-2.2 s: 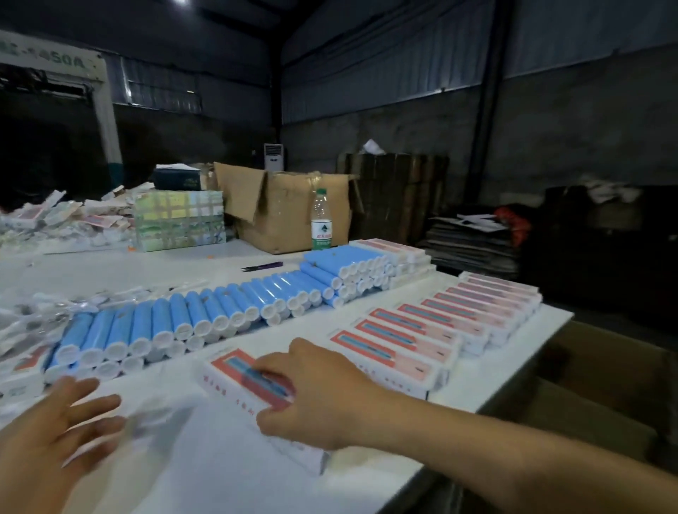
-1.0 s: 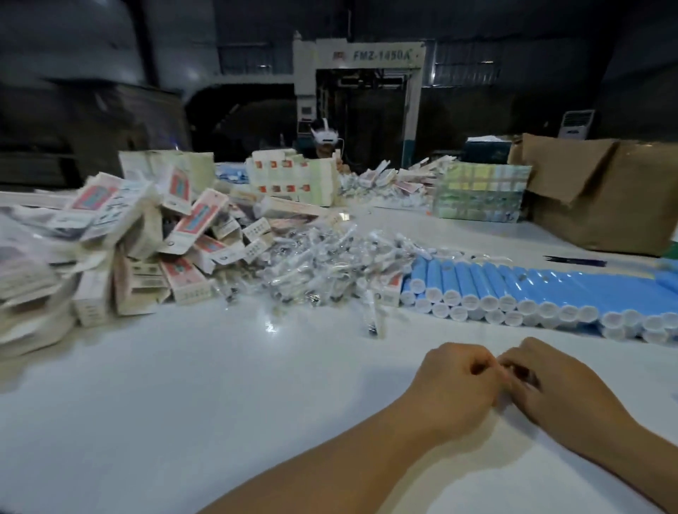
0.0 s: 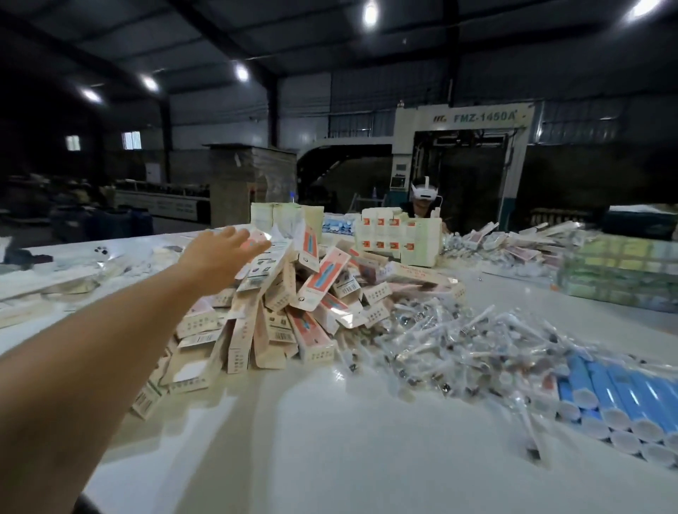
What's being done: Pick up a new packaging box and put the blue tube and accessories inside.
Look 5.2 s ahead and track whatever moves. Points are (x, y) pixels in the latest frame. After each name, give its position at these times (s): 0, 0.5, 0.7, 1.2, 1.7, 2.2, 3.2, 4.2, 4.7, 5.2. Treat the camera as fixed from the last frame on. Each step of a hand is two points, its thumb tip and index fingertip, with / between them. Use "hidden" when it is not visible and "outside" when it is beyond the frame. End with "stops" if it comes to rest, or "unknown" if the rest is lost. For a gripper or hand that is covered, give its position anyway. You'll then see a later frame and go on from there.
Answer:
white and red toothbrush box: (265, 267) (329, 294) (367, 311) (539, 384) outside outside (672, 508) outside outside outside
plastic-wrapped brush head: (528, 432) (528, 432) (528, 432) (528, 432) (528, 432) (528, 432) (528, 432) (528, 432) (623, 447) outside

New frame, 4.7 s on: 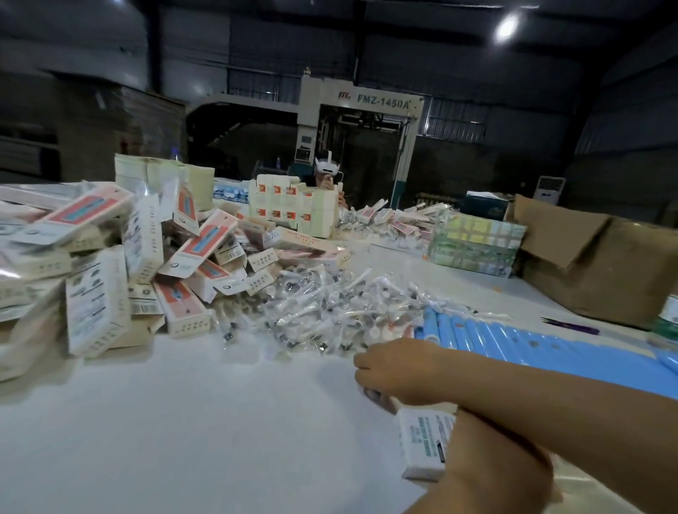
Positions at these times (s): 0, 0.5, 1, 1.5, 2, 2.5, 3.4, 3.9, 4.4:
white and red toothbrush box: (481, 431) (481, 424) (481, 416) (500, 430) (485, 425) (480, 420) (477, 424) (481, 430) (492, 426)
plastic-wrapped brush head: (444, 373) (519, 374) (607, 375) hidden hidden hidden hidden hidden hidden

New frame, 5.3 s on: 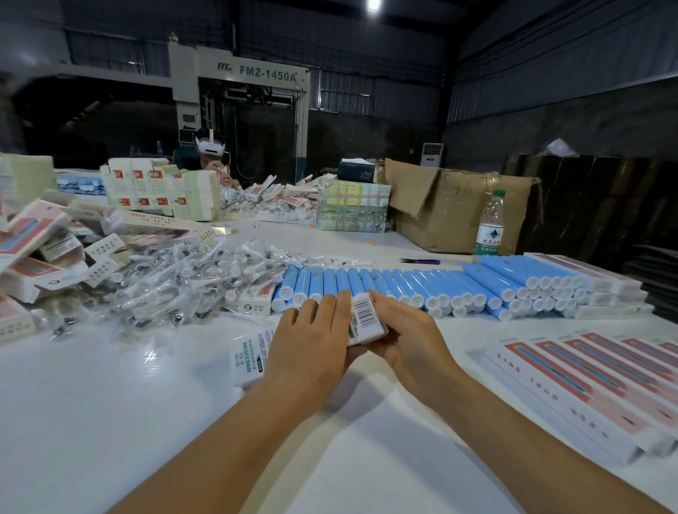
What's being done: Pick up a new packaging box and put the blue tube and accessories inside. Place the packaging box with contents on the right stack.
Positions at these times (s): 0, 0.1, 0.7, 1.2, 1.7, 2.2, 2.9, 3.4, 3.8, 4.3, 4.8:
white and red toothbrush box: (307, 339) (309, 339) (307, 341) (308, 344) (308, 346) (295, 343) (302, 353) (309, 335) (329, 336) (551, 393) (568, 392)
left hand: (359, 348)/(331, 305) (355, 352)/(331, 304) (367, 342)/(341, 286) (359, 357)/(335, 307) (375, 336)/(350, 278) (361, 328)/(333, 277) (369, 334)/(343, 283) (289, 276)/(320, 293) (277, 284)/(307, 294) unknown
right hand: (373, 303)/(358, 298) (373, 307)/(364, 293) (383, 299)/(373, 283) (377, 320)/(367, 289) (369, 318)/(370, 288) (371, 316)/(377, 329) (371, 317)/(367, 316) (325, 320)/(325, 305) (316, 337)/(323, 295) (523, 389)/(527, 366) (464, 323)/(463, 327)

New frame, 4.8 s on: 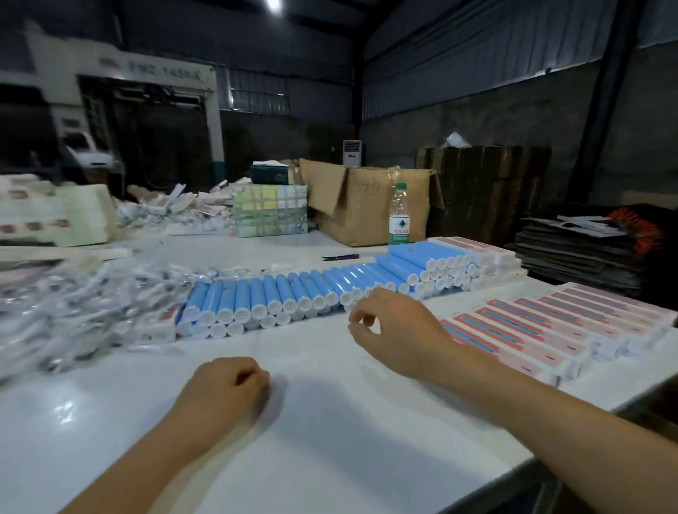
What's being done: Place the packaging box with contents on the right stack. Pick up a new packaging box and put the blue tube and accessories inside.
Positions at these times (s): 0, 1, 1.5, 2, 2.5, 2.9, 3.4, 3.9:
white and red toothbrush box: outside outside outside outside (106, 333) (190, 334) (185, 378) (172, 405)

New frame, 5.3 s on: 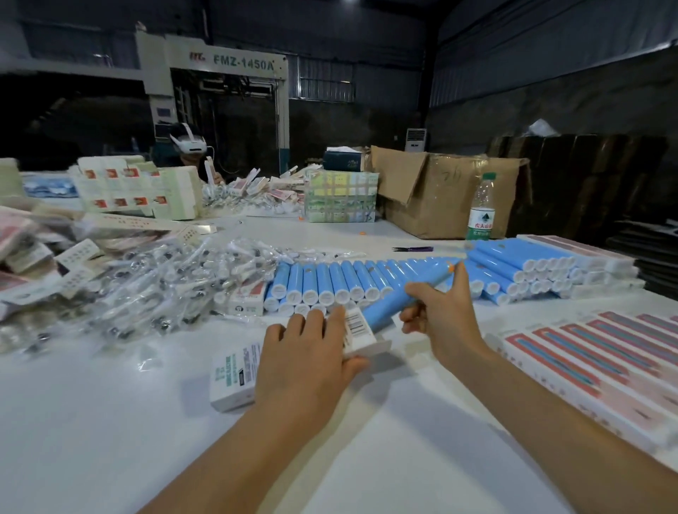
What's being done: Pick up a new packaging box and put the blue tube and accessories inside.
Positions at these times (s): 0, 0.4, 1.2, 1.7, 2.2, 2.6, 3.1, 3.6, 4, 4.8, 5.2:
white and red toothbrush box: (291, 358) (285, 359) hidden hidden (285, 363) (283, 354) (301, 368) (287, 364) (294, 368) (299, 365) (304, 374)
blue tube handle: (406, 297) (370, 324) hidden hidden hidden hidden hidden hidden hidden hidden hidden
plastic-wrapped brush head: hidden hidden hidden (199, 248) (282, 228) (393, 308) hidden hidden hidden hidden hidden
left hand: (368, 346)/(339, 290) (359, 343)/(325, 290) unknown
right hand: (404, 290)/(449, 256) (399, 303)/(384, 312) (248, 240)/(245, 247) (212, 247)/(196, 248) (296, 227)/(291, 227) (419, 308)/(409, 305) (386, 332)/(369, 311) (375, 342)/(359, 324) (368, 345)/(362, 310) (379, 310)/(377, 307) (366, 331)/(361, 346)

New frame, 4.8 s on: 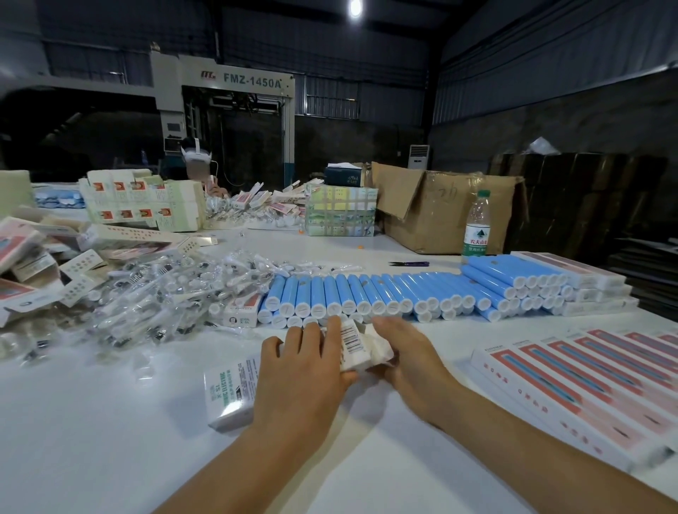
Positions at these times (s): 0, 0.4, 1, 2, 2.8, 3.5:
white and red toothbrush box: (288, 371) (293, 381) (296, 374) (297, 373) (282, 386) (280, 386)
left hand: (359, 360)/(331, 302) (331, 410)/(326, 345) (361, 364)/(337, 305) (337, 371)/(335, 326) (354, 366)/(332, 306) (349, 375)/(322, 318)
right hand: (367, 319)/(367, 317) (354, 339)/(348, 354) (360, 338)/(348, 323) (363, 339)/(343, 333) (364, 347)/(357, 349) (364, 348)/(371, 366)

